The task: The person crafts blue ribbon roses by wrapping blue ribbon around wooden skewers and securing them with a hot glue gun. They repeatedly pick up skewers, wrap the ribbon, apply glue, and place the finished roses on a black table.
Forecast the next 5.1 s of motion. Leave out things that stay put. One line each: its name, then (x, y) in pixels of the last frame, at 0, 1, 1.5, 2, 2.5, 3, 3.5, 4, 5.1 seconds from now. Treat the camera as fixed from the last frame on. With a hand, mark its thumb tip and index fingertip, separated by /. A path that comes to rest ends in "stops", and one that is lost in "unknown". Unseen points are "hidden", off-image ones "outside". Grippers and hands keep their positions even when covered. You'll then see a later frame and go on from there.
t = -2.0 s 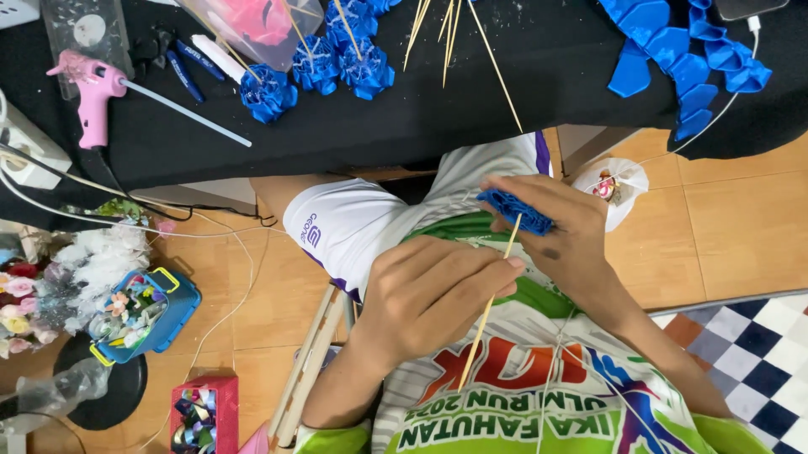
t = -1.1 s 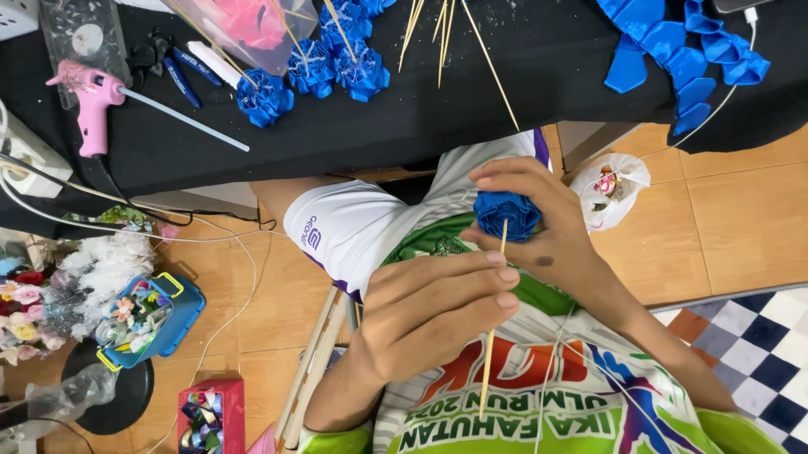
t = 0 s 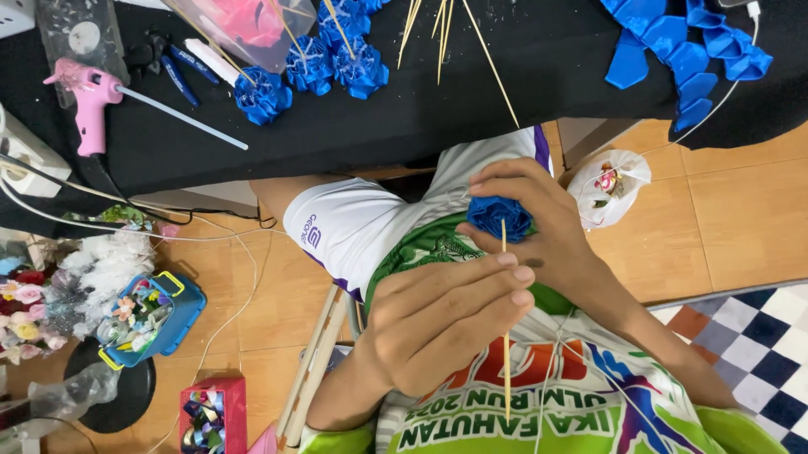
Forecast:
blue ribbon rose: (500, 218) (570, 28) (554, 59) (534, 69) (541, 68) outside (619, 114) (560, 176) (540, 43)
wooden skewer: (506, 330) (574, 0) hidden hidden hidden hidden (597, 11) (536, 72) outside
left hand: (513, 306)/(528, 294) outside outside unknown
right hand: (459, 227)/(472, 191) (543, 135)/(588, 40) (532, 110)/(545, 32) (512, 114)/(521, 36) (509, 119)/(532, 34) outside (806, 74)/(600, 33) (707, 100)/(540, 112) (543, 78)/(548, 25)

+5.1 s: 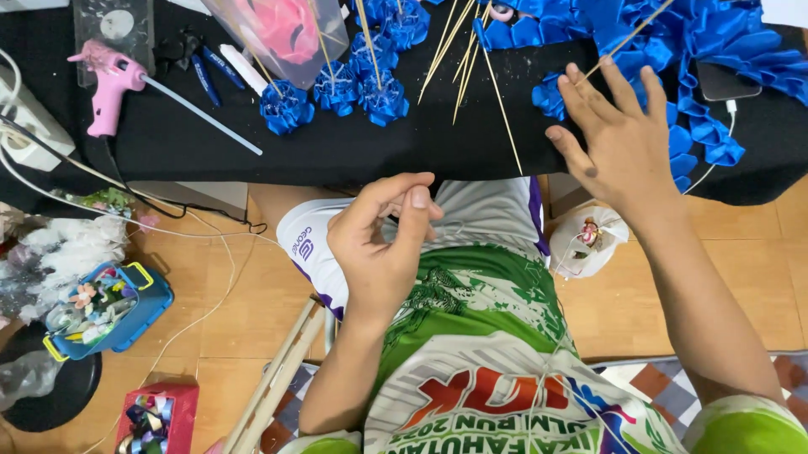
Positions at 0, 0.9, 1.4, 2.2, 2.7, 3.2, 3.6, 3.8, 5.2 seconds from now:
blue ribbon rose: (552, 96) (539, 90) (567, 117) (525, 152) (503, 167) (507, 173) (499, 191) (503, 194) (488, 198)
wooden skewer: (621, 44) (596, 57) (659, 43) (692, 89) (663, 99) (655, 112) (648, 111) (645, 111) (550, 190)
left hand: (418, 190)/(427, 179) (390, 187)/(400, 175) (453, 186)/(461, 168) (426, 177)/(440, 148) (505, 229)/(504, 206) (446, 223)/(462, 219) (436, 215)/(444, 224) (442, 210)/(452, 200) (450, 178)/(490, 181)
right hand: (551, 126)/(560, 81) (543, 112)/(553, 79) (714, 108)/(589, 81) (570, 191)/(547, 129) (512, 207)/(527, 140) (512, 213)/(531, 144) (510, 226)/(516, 166) (514, 227)/(518, 167) (507, 236)/(503, 200)

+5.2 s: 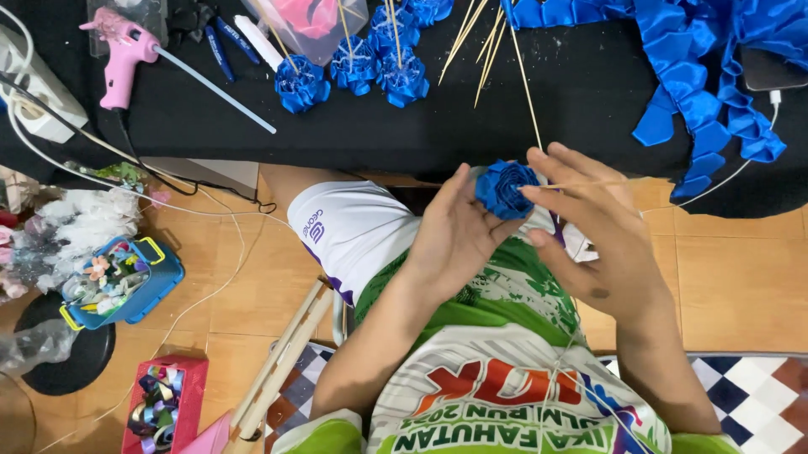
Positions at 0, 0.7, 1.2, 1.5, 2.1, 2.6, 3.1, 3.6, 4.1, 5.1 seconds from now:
blue ribbon rose: (506, 189) (520, 203) (543, 214) (547, 229) (557, 234) (561, 228) (559, 221) (552, 220) (549, 211) (540, 209)
wooden skewer: (574, 184) (567, 198) (572, 221) (549, 242) (593, 242) (610, 244) (618, 226) (620, 225) (626, 221) (596, 224)
left hand: (467, 166)/(508, 171) (506, 188)/(523, 171) (521, 199)/(541, 194) (538, 210)/(558, 210) (532, 201)/(568, 217) (525, 199)/(563, 214) (510, 191)/(558, 208) (492, 182)/(544, 193) (510, 198)/(529, 180) (527, 213)/(526, 179)
right hand: (526, 231)/(523, 193) (539, 216)/(548, 206) (566, 236)/(597, 248) (659, 265)/(667, 262) (621, 282)/(655, 223) (600, 245)/(604, 235) (604, 229)/(607, 220) (605, 225)/(606, 218) (605, 223)/(611, 214) (581, 220)/(582, 214)

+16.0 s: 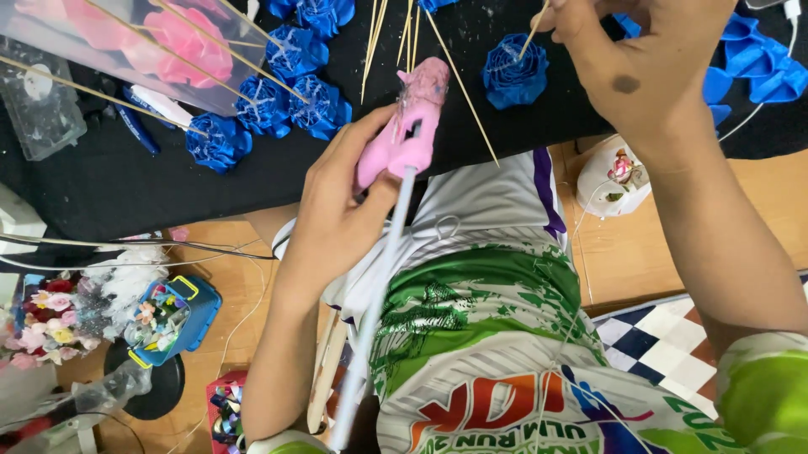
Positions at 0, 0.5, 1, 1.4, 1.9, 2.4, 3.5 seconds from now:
pink hot glue gun: (410, 124) (395, 145) (333, 172) (401, 141) (476, 116) (464, 121) (446, 130)
left hand: (391, 172)/(401, 111) (346, 203)/(337, 142) (373, 178)/(332, 147) (422, 162)/(414, 134) (489, 142)/(457, 142) (477, 144)/(448, 131) (457, 151)/(429, 153)

